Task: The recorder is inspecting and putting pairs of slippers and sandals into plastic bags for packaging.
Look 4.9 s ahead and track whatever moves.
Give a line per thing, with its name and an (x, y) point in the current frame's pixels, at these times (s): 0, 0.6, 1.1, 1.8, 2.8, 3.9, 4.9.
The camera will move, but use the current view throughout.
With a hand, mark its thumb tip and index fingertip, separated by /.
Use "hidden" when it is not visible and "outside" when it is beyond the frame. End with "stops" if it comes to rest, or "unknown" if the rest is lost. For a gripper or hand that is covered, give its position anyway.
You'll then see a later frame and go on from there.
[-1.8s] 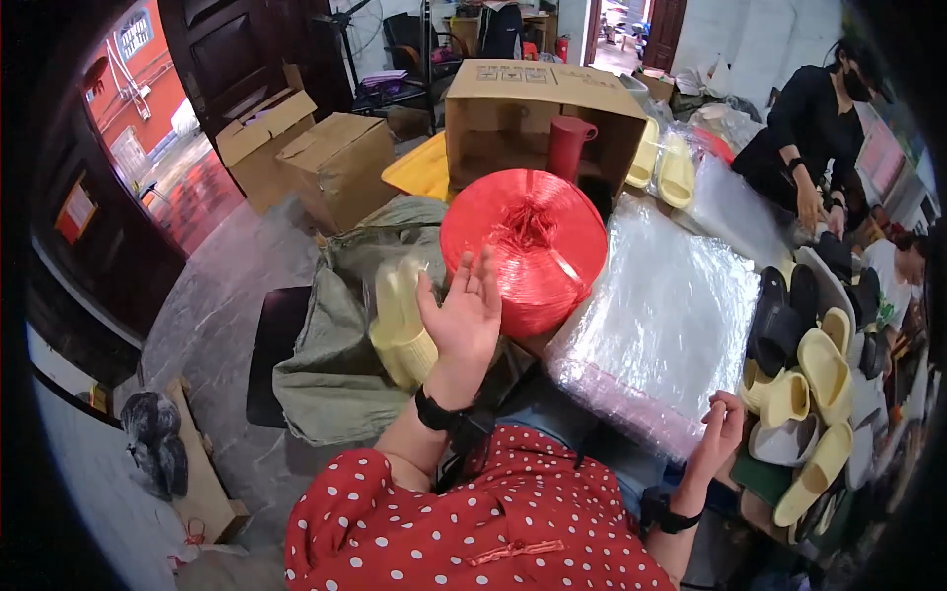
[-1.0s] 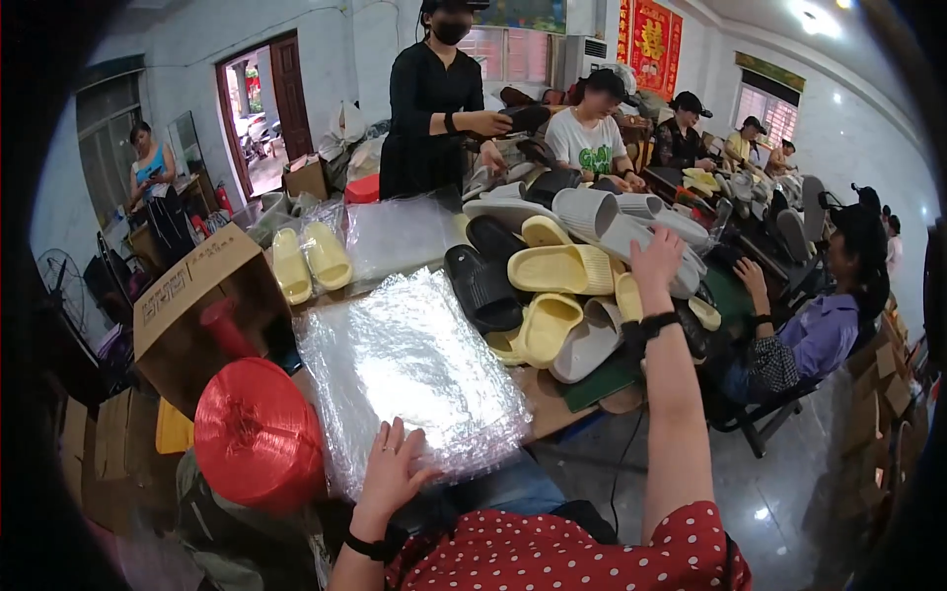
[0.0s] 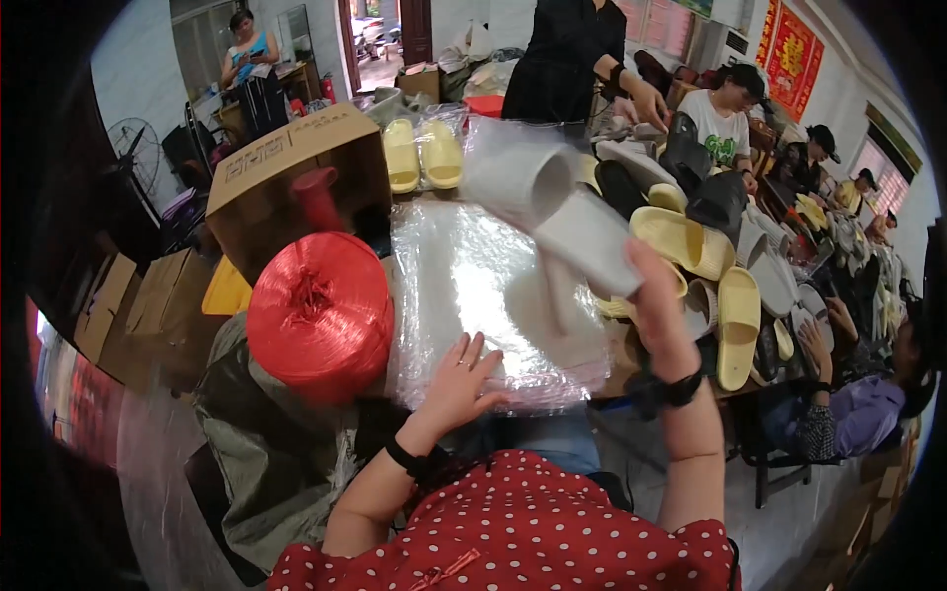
pair of gray slippers: (547, 207) (463, 297) (460, 292) (537, 318) (647, 374) (554, 387) (557, 391)
left hand: (503, 395)/(498, 352) (496, 396)/(499, 371) (505, 398)/(502, 355) (489, 391)/(489, 352) (493, 377)/(493, 349) (507, 346)/(490, 313) (478, 378)/(497, 340)
right hand: (634, 242)/(621, 242) (471, 342)/(484, 312) (456, 280)/(475, 282) (538, 320)/(557, 318) (641, 381)/(640, 357) (555, 397)/(568, 399) (567, 400)/(583, 402)

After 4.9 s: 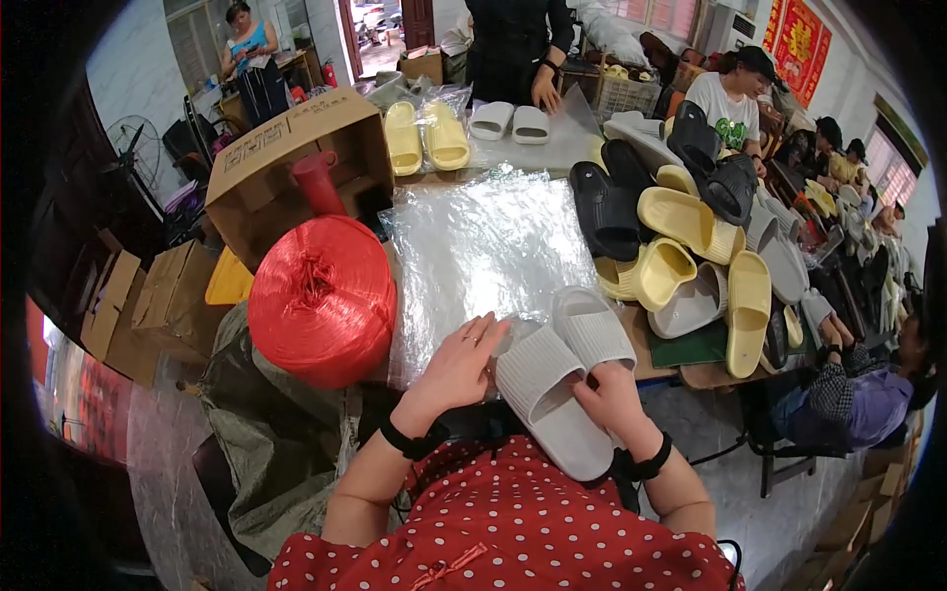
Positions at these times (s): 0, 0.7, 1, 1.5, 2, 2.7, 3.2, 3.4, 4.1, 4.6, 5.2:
pair of gray slippers: (565, 375) (557, 355) (538, 336) (494, 276) (502, 270) (488, 274) (488, 274) (488, 274) (488, 274) (488, 274) (494, 266)
clear plastic bag: (488, 273) (497, 276) (487, 276) (469, 279) (464, 278) (481, 288) (490, 287) (488, 289) (495, 278) (506, 271) (502, 265)
left hand: (484, 362)/(504, 323) (533, 349)/(540, 334) (534, 362)/(552, 345) (501, 354)/(523, 347) (504, 378)/(520, 381) (420, 358)/(402, 319) (411, 363)/(418, 331) (408, 379)/(423, 348) (434, 341)/(434, 350) (436, 331)/(428, 345) (473, 324)/(454, 312)
right hand: (575, 385)/(592, 387) (561, 366)/(577, 368) (551, 350)/(566, 349) (498, 291)/(516, 296) (499, 275)/(513, 280) (594, 309)/(596, 305) (590, 328)/(580, 312) (592, 353)/(576, 337) (594, 312)/(598, 322) (531, 328)/(538, 303) (530, 327)/(559, 295)

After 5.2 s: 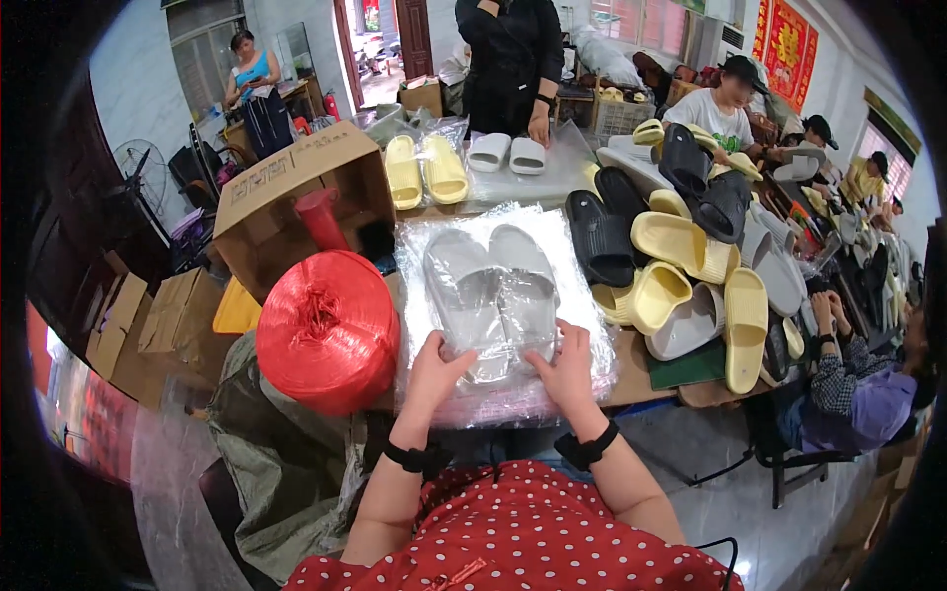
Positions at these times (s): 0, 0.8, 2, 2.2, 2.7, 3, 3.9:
pair of gray slippers: (491, 298) (530, 281) hidden hidden hidden hidden hidden
clear plastic bag: (497, 298) (530, 282) hidden hidden hidden hidden hidden
pair of black slippers: (704, 182) (704, 182) (704, 182) (704, 182) (718, 188) (714, 168) (485, 329)
left hand: (473, 354)/(455, 343) (476, 383)/(484, 350) (406, 399)/(412, 388) (498, 390)/(492, 361) (503, 409)/(489, 369) (503, 408)/(491, 368) (435, 353)/(452, 344)
right hand: (530, 355)/(557, 324) (551, 356)/(569, 327) (600, 363)/(602, 366) (671, 340)/(674, 340) (714, 250)/(715, 230) (720, 207)/(721, 187) (481, 401)/(461, 356)

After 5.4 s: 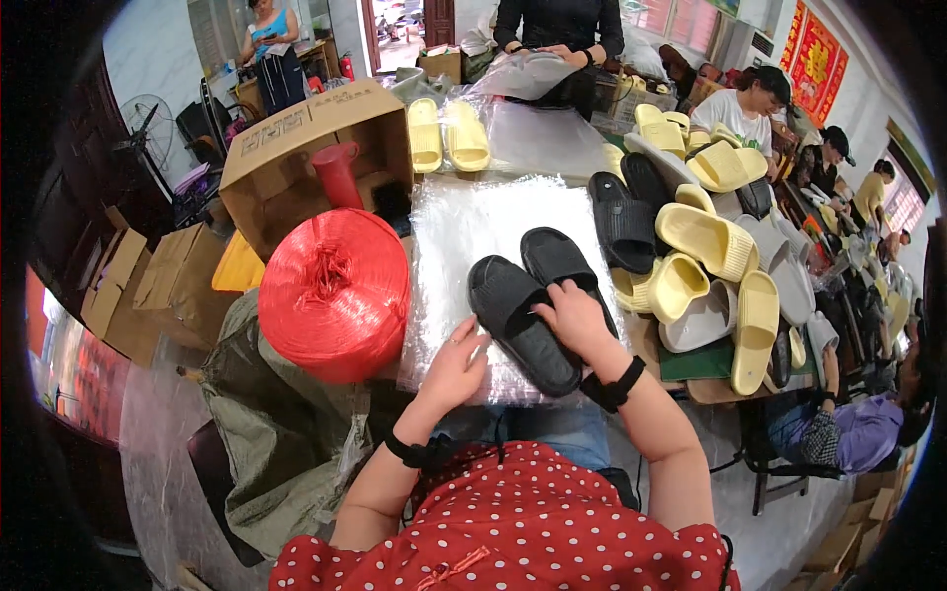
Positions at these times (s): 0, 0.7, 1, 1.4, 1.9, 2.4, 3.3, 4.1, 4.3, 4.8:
pair of black slippers: (543, 307) (650, 321) (693, 365) (659, 382) (566, 401) (565, 355) (534, 287) (522, 279) stops
clear plastic bag: (503, 281) (503, 281) (514, 287) (516, 287) (514, 281) (518, 284) (516, 293) stops
left hand: (485, 356)/(488, 336) (510, 366)/(517, 337) (515, 337)/(512, 335) (516, 363)/(518, 332) (515, 317)/(516, 315) (547, 352)/(558, 342) (557, 398)/(570, 388) (475, 379)/(435, 316) (466, 381)/(449, 322) (416, 383)/(444, 347)
right hand: (535, 307)/(552, 295) (665, 332)/(654, 309) (675, 394)/(665, 374) (652, 386)/(657, 359) (591, 418)/(597, 404) (566, 371)/(582, 368) (533, 297)/(547, 297) (632, 319)/(634, 315) (606, 329)/(615, 306) (618, 359)/(608, 341)

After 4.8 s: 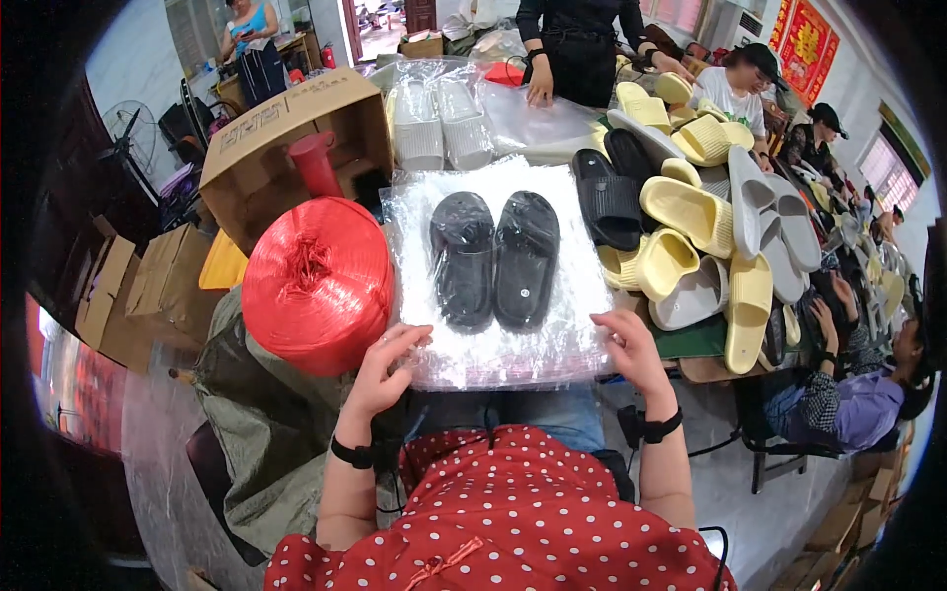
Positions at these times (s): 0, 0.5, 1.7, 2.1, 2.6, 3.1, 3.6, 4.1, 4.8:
pair of black slippers: (494, 260) (494, 260) (494, 260) (494, 260) (506, 265) (521, 256) (519, 247) (185, 342) hidden
clear plastic bag: (499, 278) (499, 277) (497, 268) (503, 268) (500, 268) (511, 261) (514, 252) (302, 267) hidden
left hand: (401, 370)/(428, 332) (422, 369)/(433, 333) (491, 343)/(488, 303) (493, 344)/(490, 304) (482, 318)/(440, 289) (474, 318)/(450, 287) (488, 347)/(500, 314) (347, 364)/(363, 326) (438, 347)/(435, 330)
right hand: (607, 339)/(596, 321) (610, 321)/(607, 325) (596, 306)/(603, 313) (517, 322)/(529, 287) unknown

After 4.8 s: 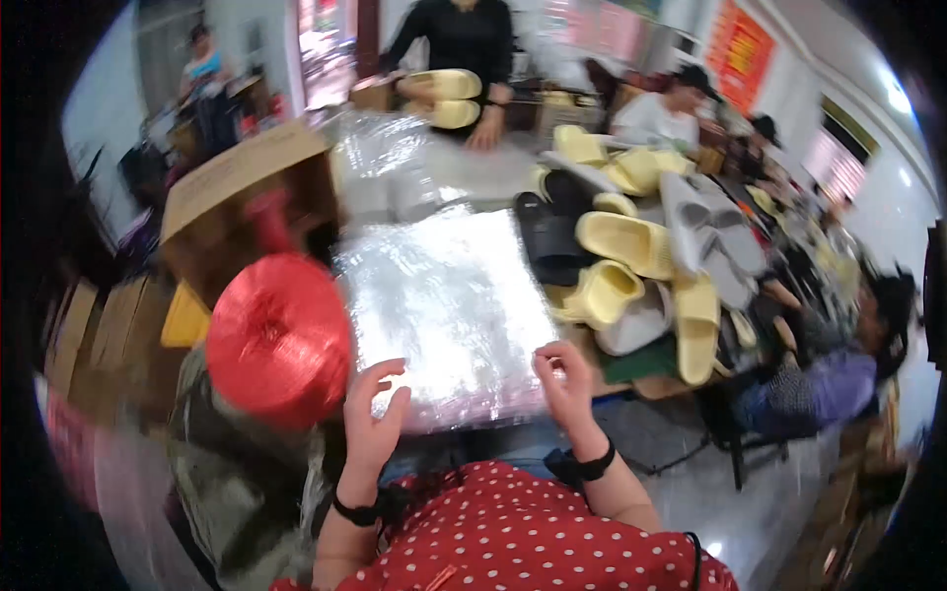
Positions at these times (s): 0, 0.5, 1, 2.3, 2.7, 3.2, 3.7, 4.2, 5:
pair of gray slippers: (707, 225) (731, 233) (731, 193) (402, 309) (403, 313) (430, 297) (480, 317) (532, 347) (534, 413)
left hand: (405, 391)/(401, 375) (451, 401)/(437, 358) (451, 398)/(435, 359) (457, 401)/(439, 366) (454, 398)/(439, 358) (459, 398)/(441, 365) (456, 398)/(437, 362) (459, 399)/(442, 354) (450, 337)/(450, 336)
right hand: (536, 361)/(539, 355) (676, 284)/(693, 267) (714, 241)/(725, 229) (464, 330)/(477, 295) (404, 342)/(429, 306) (448, 293)/(455, 288) (469, 316)/(488, 305) (546, 355)/(543, 345) (554, 420)/(541, 399)

